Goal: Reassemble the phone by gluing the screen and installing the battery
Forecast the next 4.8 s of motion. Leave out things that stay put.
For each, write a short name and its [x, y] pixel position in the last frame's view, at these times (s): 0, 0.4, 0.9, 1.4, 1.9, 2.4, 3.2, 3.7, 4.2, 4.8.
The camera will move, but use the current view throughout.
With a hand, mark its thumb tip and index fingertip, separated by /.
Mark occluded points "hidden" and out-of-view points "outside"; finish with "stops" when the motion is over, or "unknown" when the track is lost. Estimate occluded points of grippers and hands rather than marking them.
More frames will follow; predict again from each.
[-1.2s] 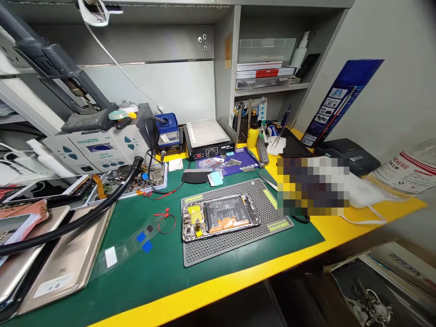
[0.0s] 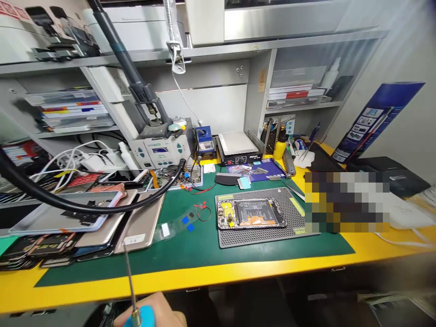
turquoise rotary glue remover with metal rod: hidden [156, 315] outside outside outside outside outside outside outside outside

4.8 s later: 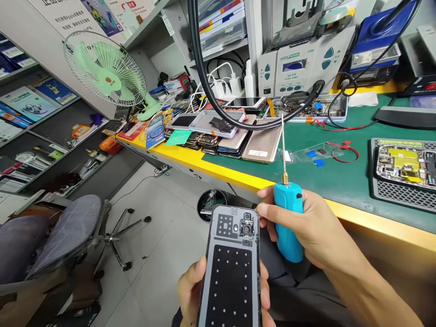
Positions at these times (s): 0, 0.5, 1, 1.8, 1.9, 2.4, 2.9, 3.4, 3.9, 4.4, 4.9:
gray phone back cover with black dotted pad: [231, 276] [232, 270] [230, 267] [210, 245] [202, 236] [163, 233] [93, 259] [98, 260] [107, 256] [134, 245] [174, 245]
turquoise rotary glue remover with metal rod: [289, 217] [290, 229] [291, 222] [298, 279] [299, 289] [217, 314] [201, 206] [191, 189] [192, 188] [192, 201] [212, 212]
left hand: [202, 252]/[262, 272] [205, 244]/[264, 266] [206, 243]/[259, 244] [186, 231]/[214, 216] [178, 229]/[202, 211] [150, 242]/[157, 225] [72, 274]/[91, 249] [79, 274]/[94, 251] [88, 268]/[102, 244] [118, 250]/[132, 227] [155, 242]/[181, 224]
right hand: [256, 202]/[259, 200] [254, 230]/[258, 211] [258, 217]/[263, 205] unknown

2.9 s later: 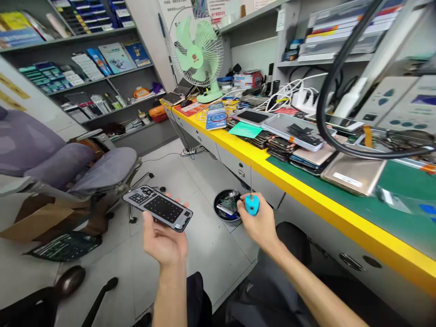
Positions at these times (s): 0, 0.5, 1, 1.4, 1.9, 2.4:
gray phone back cover with black dotted pad: [159, 207] [154, 209] [163, 209] [196, 212] [257, 233] [275, 247]
turquoise rotary glue remover with metal rod: [252, 204] [227, 182] [228, 182] [240, 195] [311, 222] [332, 238]
left hand: [145, 211]/[158, 197] [140, 213]/[152, 199] [149, 212]/[161, 197] [180, 210]/[198, 195] [234, 221]/[268, 217] [250, 234]/[287, 233]
right hand: [236, 201]/[239, 200] [222, 186]/[225, 182] [224, 186]/[227, 182] [225, 189]/[228, 187] [279, 206]/[277, 198] [297, 219]/[292, 210]

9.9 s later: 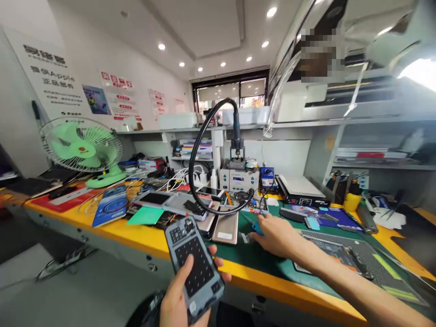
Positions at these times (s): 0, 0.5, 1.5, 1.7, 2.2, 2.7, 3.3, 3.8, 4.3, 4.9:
gray phone back cover with black dotted pad: hidden [184, 278] [193, 280] [191, 278] [197, 280] [193, 282] [200, 281] [194, 295] [183, 283] [185, 287]
turquoise rotary glue remover with metal rod: [258, 229] [270, 238] stops
right hand: [253, 232]/[255, 224] [227, 293]/[223, 314] [237, 298]/[238, 322] [235, 296]/[235, 320] [228, 312]/[234, 322] [222, 309]/[230, 325] [221, 300]/outside [232, 292]/[231, 302] [231, 291]/[232, 312] [237, 305]/[236, 324]

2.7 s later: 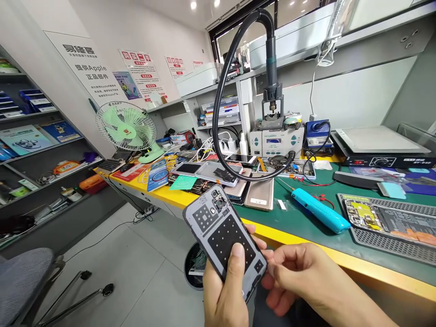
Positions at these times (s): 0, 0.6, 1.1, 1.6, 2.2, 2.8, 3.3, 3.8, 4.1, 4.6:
gray phone back cover with black dotted pad: [225, 243] [232, 243] [227, 254] [215, 243] [217, 246] [205, 247] [114, 278] [109, 281] [125, 267] [173, 249]
left hand: [239, 237]/[246, 231] [243, 239]/[252, 233] [261, 250]/[257, 246] [251, 245]/[255, 261] [255, 254]/[254, 262] [233, 249]/[239, 262] [147, 266]/[150, 273] [131, 269]/[137, 277] [147, 259]/[149, 273] [195, 251]/[196, 273]
right hand: [257, 269]/[266, 283] [256, 261]/[271, 287] [268, 256]/[267, 264] [267, 256]/[268, 274] [274, 268]/[273, 283] [254, 265]/[259, 279] [193, 248]/[193, 252] [179, 242]/[182, 243] [165, 269]/[174, 276] [211, 271]/[207, 281]

